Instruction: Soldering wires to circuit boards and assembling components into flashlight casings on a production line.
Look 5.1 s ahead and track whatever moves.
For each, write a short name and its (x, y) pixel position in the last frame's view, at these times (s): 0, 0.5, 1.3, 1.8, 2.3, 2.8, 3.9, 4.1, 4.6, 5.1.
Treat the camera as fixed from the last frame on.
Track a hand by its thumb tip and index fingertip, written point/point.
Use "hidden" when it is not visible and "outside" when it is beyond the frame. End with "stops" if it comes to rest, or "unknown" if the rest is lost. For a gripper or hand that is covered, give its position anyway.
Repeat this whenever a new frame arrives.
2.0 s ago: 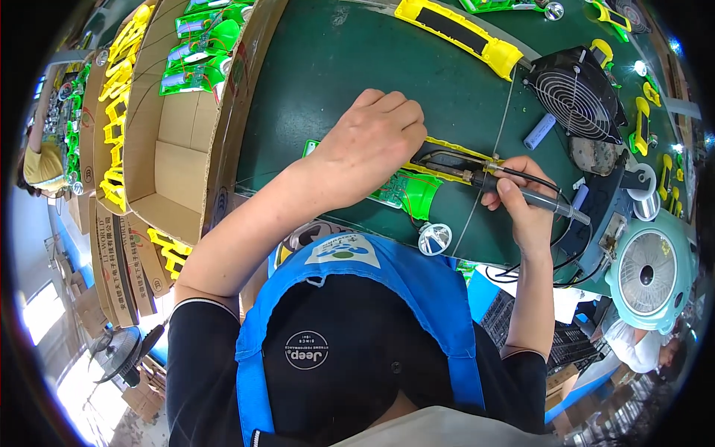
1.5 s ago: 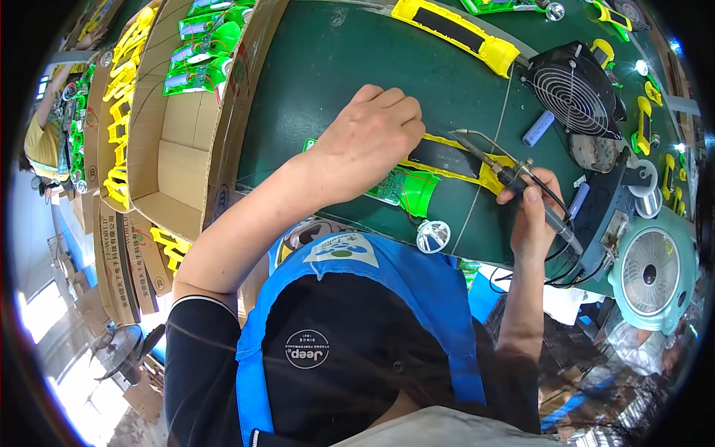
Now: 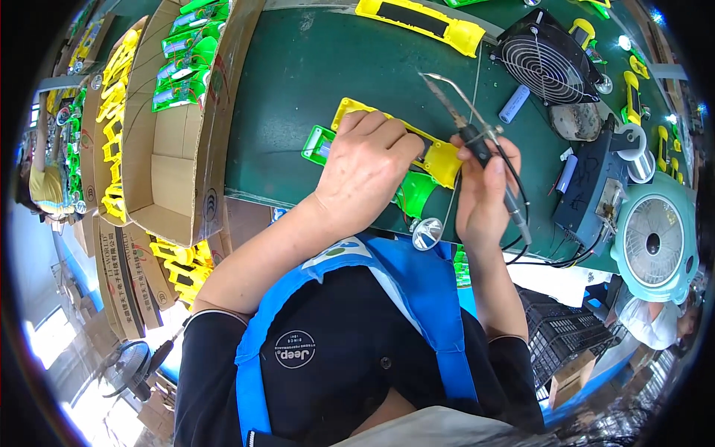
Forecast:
soldering iron: (478, 148) (517, 178) (517, 183) (482, 172) (496, 166) (495, 197) (507, 174) (516, 127) (464, 77) (459, 147)
yellow flashlight casing half: (402, 136) (430, 151) (435, 154) (433, 152) (401, 139) (401, 139) (401, 139) (408, 135) (372, 151) outside
green casing half with circuit board: (402, 187) (402, 187) (402, 187) (402, 187) (402, 187) (395, 187) (398, 190) (382, 174) (382, 181) outside
yellow flashlight casing half: (418, 20) (418, 20) (418, 20) (418, 20) (418, 20) (418, 20) (418, 20) (418, 20) (419, 20) (404, 112)
left hand: (406, 156)/(411, 150) (405, 150)/(408, 147) (404, 151)/(409, 145) (407, 154)/(411, 148) (305, 159)/(320, 137) (371, 184)/(374, 184) (375, 183)/(372, 182) (374, 135)/(386, 104) (333, 188)/(334, 161) outside
right hand: (500, 160)/(492, 142) (511, 165)/(507, 164) (522, 196)/(526, 178) (489, 184)/(493, 165) (513, 181)/(510, 161) (496, 188)/(490, 180) (511, 178)/(512, 160) (514, 131)/(522, 115) (437, 54)/(453, 38) (442, 136)/(461, 119)

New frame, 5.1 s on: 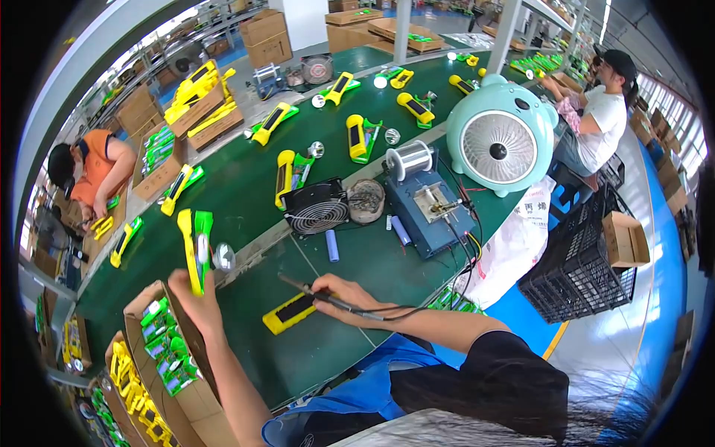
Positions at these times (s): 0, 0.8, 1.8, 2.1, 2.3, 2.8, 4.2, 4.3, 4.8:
soldering iron: (330, 299) (328, 287) (306, 291) (336, 277) (388, 255) (373, 306) (365, 310) (368, 307) (327, 261)
yellow flashlight casing half: (190, 251) (214, 234) stops
green casing half with circuit board: (203, 244) (226, 233) stops
yellow flashlight casing half: (294, 311) (297, 306) (273, 297) (274, 286) stops
green casing half with circuit board: (155, 311) (155, 311) (151, 339) (303, 337) (299, 328) (306, 330) stops
left hand: (208, 274)/(189, 272) (145, 364)/(143, 357) (153, 363)/(138, 341) (290, 358)/(282, 335) (300, 347)/(294, 324) (305, 330)/(299, 325) (305, 336)/(300, 333) stops
right hand: (317, 304)/(315, 287) (323, 294)/(321, 278) (291, 291)/(293, 275) (304, 273)/(304, 258) (387, 269)/(392, 246) (374, 302)/(374, 296) (369, 307)/(372, 299) (370, 303)/(373, 294) (329, 268)/(330, 252)

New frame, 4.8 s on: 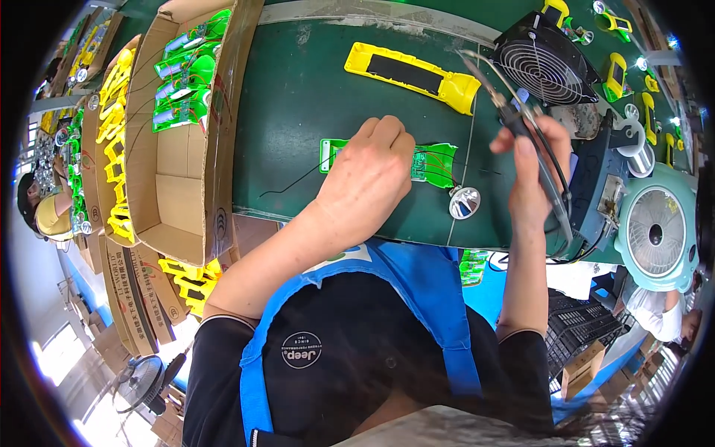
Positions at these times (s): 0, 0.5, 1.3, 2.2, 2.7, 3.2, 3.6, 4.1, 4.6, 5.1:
soldering iron: (520, 129) (463, 95) (500, 169) (506, 180) (508, 171) (513, 151) (500, 166) (513, 183) (515, 185) (518, 191)
yellow flashlight casing half: (411, 76) (401, 75) (431, 151) (437, 152) (438, 152) (454, 155) (425, 154) (441, 163) stops
green casing half with circuit board: (416, 162) (412, 196) stops
left hand: (394, 164)/(396, 159) (442, 192)/(450, 183) (389, 144)/(388, 140) (385, 144)/(389, 140) (389, 141)/(387, 140) (414, 180)/(412, 175) (415, 160)/(419, 156) stops
right hand: (518, 138)/(529, 122) (450, 102)/(461, 80) (492, 156)/(489, 154) (504, 171)/(504, 163) (518, 178)/(517, 164) (517, 160)/(521, 143) (521, 182)/(510, 160) (509, 175)/(507, 170) (509, 176)/(507, 171) (517, 187)/(517, 177)

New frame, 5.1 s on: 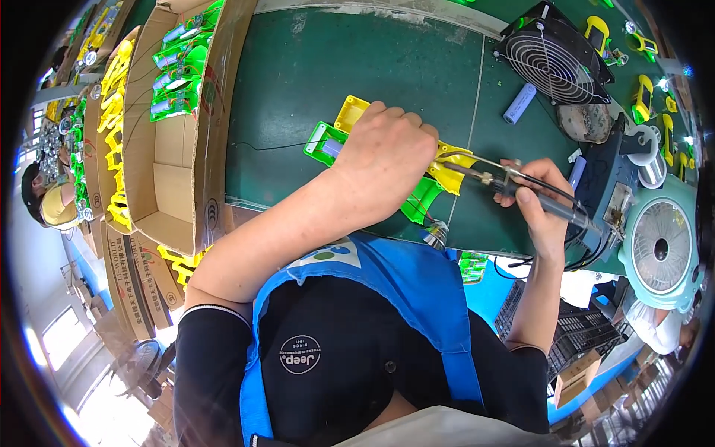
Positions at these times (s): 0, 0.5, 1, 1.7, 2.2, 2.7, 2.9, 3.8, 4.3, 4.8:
soldering iron: (521, 193) (476, 178) (494, 178) (513, 192) (498, 212) (491, 217) (490, 221) (520, 203) stops
yellow flashlight casing half: (438, 158) (438, 157) (438, 160) (405, 141) (405, 141) (405, 141) (405, 141) (406, 138) (381, 127) outside
green casing half with circuit board: (408, 194) (408, 194) (408, 194) (408, 194) (398, 196) (402, 194) (402, 198) (388, 185) (395, 163) outside
left hand: (412, 149)/(410, 148) (417, 149)/(412, 148) (416, 151)/(413, 148) (350, 166)/(370, 154) (378, 191)/(382, 188) (381, 186)/(380, 185) (381, 189)/(380, 188) (372, 133)/(377, 105) (344, 165)/(336, 140) outside
right hand: (519, 189)/(520, 178) (465, 193)/(485, 171) (493, 192)/(502, 171) (533, 209)/(523, 183) (502, 202)/(496, 195) (485, 209)/(486, 201) (484, 213)/(485, 205) (541, 216)/(531, 193) (547, 213)/(538, 201) (539, 213)/(530, 197)

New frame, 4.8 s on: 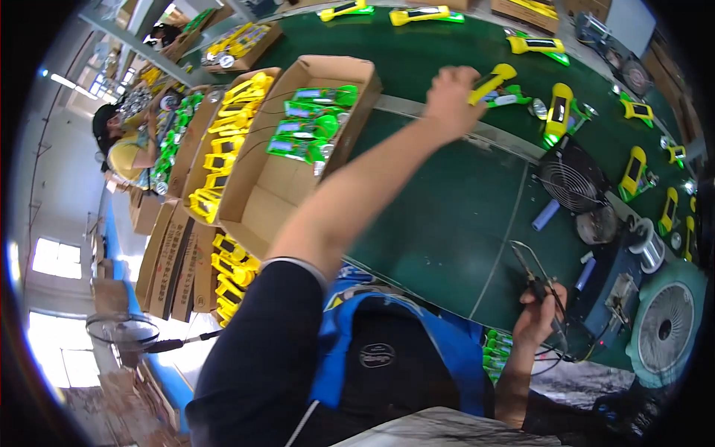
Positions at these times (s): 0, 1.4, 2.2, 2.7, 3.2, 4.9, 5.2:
soldering iron: (541, 291) (552, 281) (554, 283) (555, 288) (511, 274) (505, 297) (501, 305)
yellow flashlight casing half: (490, 84) (505, 92) stops
green casing half with circuit board: (505, 97) (522, 128) stops
yellow flashlight casing half: hidden hidden (429, 155) (473, 177) stops
yellow flashlight casing half: hidden hidden (363, 162) (428, 234) (442, 239) (472, 205) (472, 205)
green casing half with circuit board: (307, 129) (307, 129) (307, 129) (307, 129) (310, 125) (449, 256) (452, 257)
left hand: (472, 105)/(466, 75) (252, 118)/(250, 89) (413, 178)/(454, 161) (473, 280)/(512, 266) (290, 130)/(294, 117) (441, 247)/(447, 241) (436, 258)/(440, 252)
right hand: (551, 297)/(546, 287) (560, 282)/(558, 275) (563, 290)/(560, 281) (566, 299)/(562, 282) (517, 281)/(522, 256) (517, 299)/(517, 292) (505, 301)/(509, 298)

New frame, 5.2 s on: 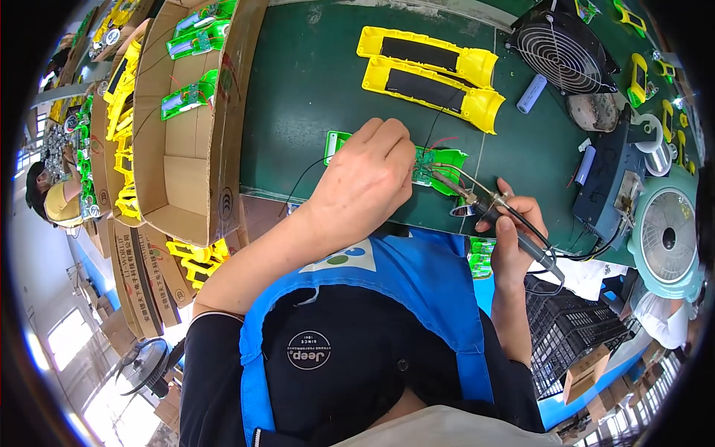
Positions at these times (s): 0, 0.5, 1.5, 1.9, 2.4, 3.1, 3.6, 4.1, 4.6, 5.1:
soldering iron: (497, 218) (494, 221) (523, 178) (479, 104) (513, 166) (504, 166) (510, 171) (512, 172) (532, 168) (518, 161)
yellow flashlight casing half: (431, 92) (431, 92) (431, 92) (435, 91) (446, 134) (446, 138) (452, 140) (450, 136) (453, 135) (440, 146)
green casing half with circuit board: (420, 165) (421, 166) (414, 171) (371, 175) stops
left hand: (399, 171)/(403, 165) (398, 170)/(403, 164) (390, 170)/(390, 161) (413, 118)/(414, 109) (383, 122)/(381, 121) (407, 111)/(404, 108) (405, 112)/(405, 108) (405, 110)/(403, 107) (401, 149)/(402, 147) (431, 160)/(438, 152)
right hand: (502, 213)/(505, 207) (496, 216)/(500, 209) (519, 194)/(536, 174) (470, 123)/(487, 104) (511, 172)/(519, 159) (498, 154)/(498, 150) (513, 165)/(514, 157) (524, 181)/(523, 166) (536, 183)/(545, 165) (537, 180)/(532, 158)

